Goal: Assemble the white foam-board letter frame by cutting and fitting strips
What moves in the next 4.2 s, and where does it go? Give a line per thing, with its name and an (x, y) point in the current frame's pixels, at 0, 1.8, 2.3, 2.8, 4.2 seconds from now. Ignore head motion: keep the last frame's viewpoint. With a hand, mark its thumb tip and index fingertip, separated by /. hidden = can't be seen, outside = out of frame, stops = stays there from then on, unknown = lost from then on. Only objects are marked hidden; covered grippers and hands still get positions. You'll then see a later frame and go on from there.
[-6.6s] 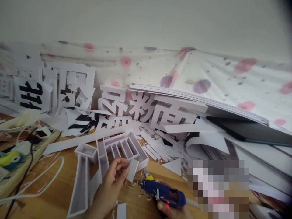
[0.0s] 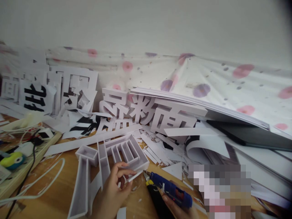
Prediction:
blue hot glue gun: (171, 189) hidden hidden (176, 188) (181, 190)
short white foam strip: (135, 176) (137, 177) (137, 178) (138, 178) (111, 182)
left hand: (129, 180)/(126, 167) (131, 182)/(130, 168) (130, 185)/(131, 168) (131, 185)/(133, 168) (107, 185)/(101, 172)

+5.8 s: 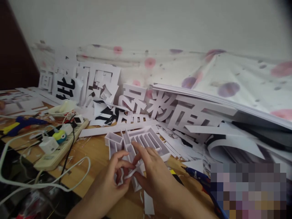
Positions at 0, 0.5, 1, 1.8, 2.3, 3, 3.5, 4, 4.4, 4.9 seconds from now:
short white foam strip: (133, 172) (150, 168) (145, 175) (143, 179) (140, 183) hidden hidden hidden hidden hidden
left hand: (128, 177)/(129, 155) (132, 165)/(137, 152) (135, 169)/(141, 149) (134, 168)/(138, 144) (135, 167)/(138, 145) (135, 167)/(139, 145) (135, 167)/(139, 145) (136, 168)/(140, 146) (135, 167)/(139, 148) (135, 187)/(147, 163)
right hand: (141, 171)/(130, 145) (152, 170)/(149, 167) (148, 176)/(144, 172) (147, 179)/(140, 179) (144, 181)/(145, 184) (144, 183)/(144, 185) (143, 184)/(143, 185) (144, 183)/(143, 186) (149, 184)/(140, 185) (147, 183)/(141, 183)

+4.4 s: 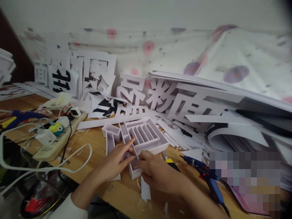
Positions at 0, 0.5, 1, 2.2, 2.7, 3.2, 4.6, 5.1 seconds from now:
left hand: (131, 156)/(136, 138) (132, 174)/(142, 152) (134, 172)/(143, 156) (130, 174)/(140, 157) (127, 160)/(129, 150) (132, 161)/(134, 148) (134, 174)/(157, 160) (130, 172)/(157, 161)
right hand: (145, 172)/(137, 173) (143, 170)/(137, 171) (142, 171)/(140, 174) (146, 159)/(148, 164) (140, 165)/(145, 174) (146, 158)/(147, 164) (152, 159)/(151, 164) unknown

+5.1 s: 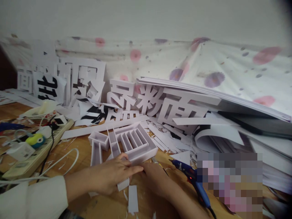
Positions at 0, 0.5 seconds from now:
left hand: (115, 183)/(144, 169) (113, 190)/(138, 174)

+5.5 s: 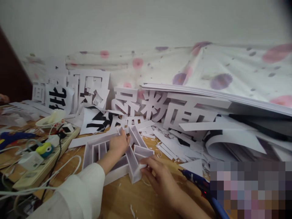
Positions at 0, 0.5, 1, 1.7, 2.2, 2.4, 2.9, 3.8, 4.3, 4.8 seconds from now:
short white foam strip: (142, 167) (138, 170) (139, 169) (144, 165) (141, 164) (139, 164) (137, 171) hidden hidden (145, 160)
left hand: (128, 137)/(123, 134) (128, 136)/(123, 134) (128, 136)/(124, 134) (130, 141)/(130, 138) stops
right hand: (144, 168)/(140, 167) (141, 169)/(133, 170) (144, 166)/(139, 164) (143, 171)/(142, 163) (142, 166)/(143, 159) (143, 167)/(137, 158) (142, 170)/(133, 168) (135, 175)/(134, 175) (136, 174)/(134, 177) (152, 163)/(147, 159)

